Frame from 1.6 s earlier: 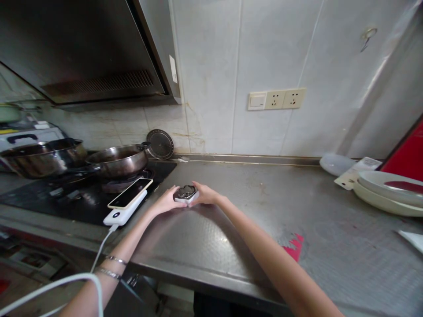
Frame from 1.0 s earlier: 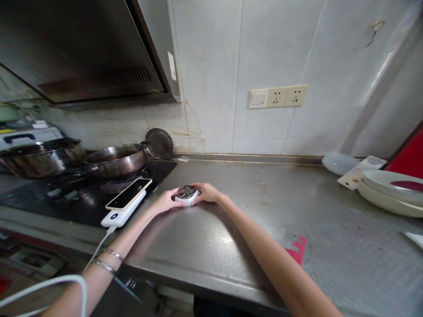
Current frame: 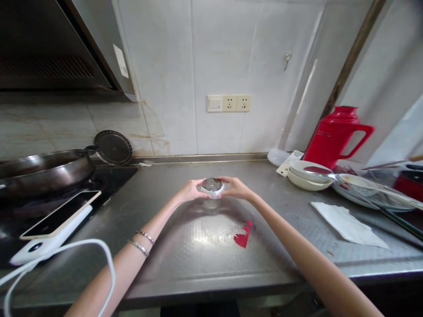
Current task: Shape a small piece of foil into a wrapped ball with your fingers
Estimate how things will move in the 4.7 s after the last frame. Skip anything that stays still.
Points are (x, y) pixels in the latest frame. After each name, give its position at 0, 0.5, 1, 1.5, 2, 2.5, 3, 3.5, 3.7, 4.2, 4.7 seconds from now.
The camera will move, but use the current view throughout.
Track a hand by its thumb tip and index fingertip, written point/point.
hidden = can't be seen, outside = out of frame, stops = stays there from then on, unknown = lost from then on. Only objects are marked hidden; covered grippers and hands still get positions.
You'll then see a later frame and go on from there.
small clear glass dish: (212, 186) (214, 191) (213, 193) (213, 194) (212, 194) (212, 194) (213, 198) (213, 198) (213, 198) (213, 195) (213, 194)
small white tissue: (213, 194) (214, 199) (214, 201) (215, 202) (217, 202) (218, 203) (216, 182) (216, 182) (216, 183) (214, 183) (212, 194)
left hand: (212, 199)/(213, 183) (212, 204)/(211, 184) (211, 205)/(210, 186) (212, 206)/(210, 187) (213, 207)/(211, 188) (215, 206)/(207, 179) (211, 185)/(204, 169) (217, 186)/(217, 189) (216, 185)/(216, 187) (214, 191)/(208, 178) (221, 204)/(207, 180)
right hand: (218, 199)/(214, 179) (220, 204)/(216, 185) (218, 205)/(215, 186) (219, 206)/(215, 187) (223, 201)/(223, 192) (220, 196)/(224, 198) (229, 178)/(232, 182) (221, 183)/(225, 187) (221, 183)/(223, 182) (219, 182)/(216, 182) (221, 196)/(215, 199)

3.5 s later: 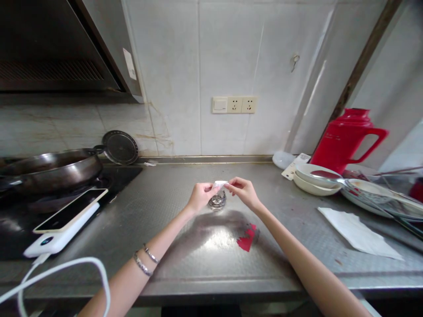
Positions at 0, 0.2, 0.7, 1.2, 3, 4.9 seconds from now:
small white tissue: (220, 184) (220, 185) (218, 184) (216, 196) hidden (212, 196)
left hand: (221, 188)/(221, 191) (220, 187)/(220, 189) (218, 193)/(212, 180) (225, 206)/(211, 181) (221, 207)/(216, 192) (221, 207)/(215, 193)
right hand: (225, 185)/(229, 189) (225, 185)/(227, 184) (223, 184)/(220, 184) (224, 198)/(218, 200) (226, 202)/(212, 204) (228, 203)/(215, 205)

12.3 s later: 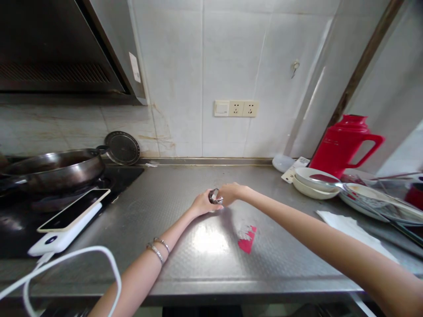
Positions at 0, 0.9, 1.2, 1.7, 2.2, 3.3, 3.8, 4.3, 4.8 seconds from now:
small clear glass dish: (215, 197) (217, 197) (217, 196) (217, 192) (214, 190) (216, 189) (215, 189) (213, 188) (213, 186)
small white tissue: (215, 196) (223, 186) (231, 181) (226, 184) (216, 193) (216, 190) (217, 192) (214, 189) (212, 192)
left hand: (222, 208)/(216, 194) (222, 208)/(216, 192) (222, 208)/(215, 190) (223, 204)/(215, 184) (220, 201)/(213, 182) (219, 205)/(215, 178) (214, 170)/(220, 185) (213, 177)/(219, 186) (206, 174)/(216, 180)
right hand: (224, 206)/(219, 204) (227, 186)/(223, 185) (235, 181)/(232, 180) (229, 182)/(224, 182) (221, 197)/(218, 196) (223, 197)/(217, 196) (224, 195)/(219, 196) (226, 195)/(215, 192) (217, 202)/(210, 199)

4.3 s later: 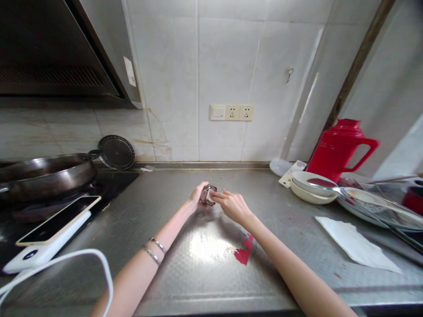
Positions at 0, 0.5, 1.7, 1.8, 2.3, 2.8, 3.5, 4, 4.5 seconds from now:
left hand: (208, 183)/(214, 193) (201, 181)/(212, 186) (210, 182)/(213, 191) (213, 183)/(215, 194) (209, 183)/(214, 187) (203, 181)/(212, 184) (203, 178)/(214, 188) (207, 183)/(212, 187) (204, 182)/(212, 184)
right hand: (222, 202)/(211, 199) (212, 210)/(205, 206) (218, 207)/(214, 206) (218, 207)/(215, 207) (223, 203)/(213, 198) (212, 205)/(204, 198) (215, 208)/(210, 207) (218, 204)/(210, 202) (214, 209)/(203, 201)

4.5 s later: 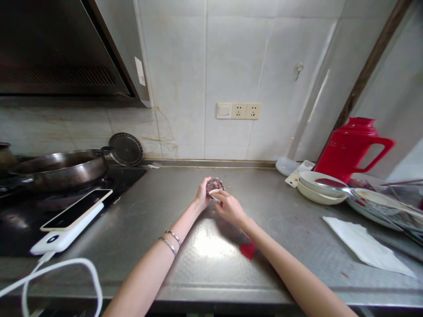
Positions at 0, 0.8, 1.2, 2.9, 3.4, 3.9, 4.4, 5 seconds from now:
small clear glass dish: (215, 188) (216, 194) (214, 192) (212, 191) (216, 187) (210, 196) (214, 188) (211, 193)
small white tissue: (212, 193) (215, 194) (214, 196) (212, 195) (215, 193) (212, 203) (212, 193) (212, 200)
left hand: (211, 178)/(218, 180) (217, 182)/(223, 188) (215, 180)/(220, 185) (215, 181)/(217, 185) (211, 178)/(218, 178) (214, 181)/(220, 191) (209, 175)/(216, 180) (208, 178)/(220, 187)
right hand: (219, 204)/(209, 196) (226, 202)/(214, 199) (224, 204)/(214, 197) (221, 201)/(216, 201) (217, 199)/(212, 197) (221, 205)/(218, 207) (218, 205)/(210, 201) (222, 203)/(215, 204)

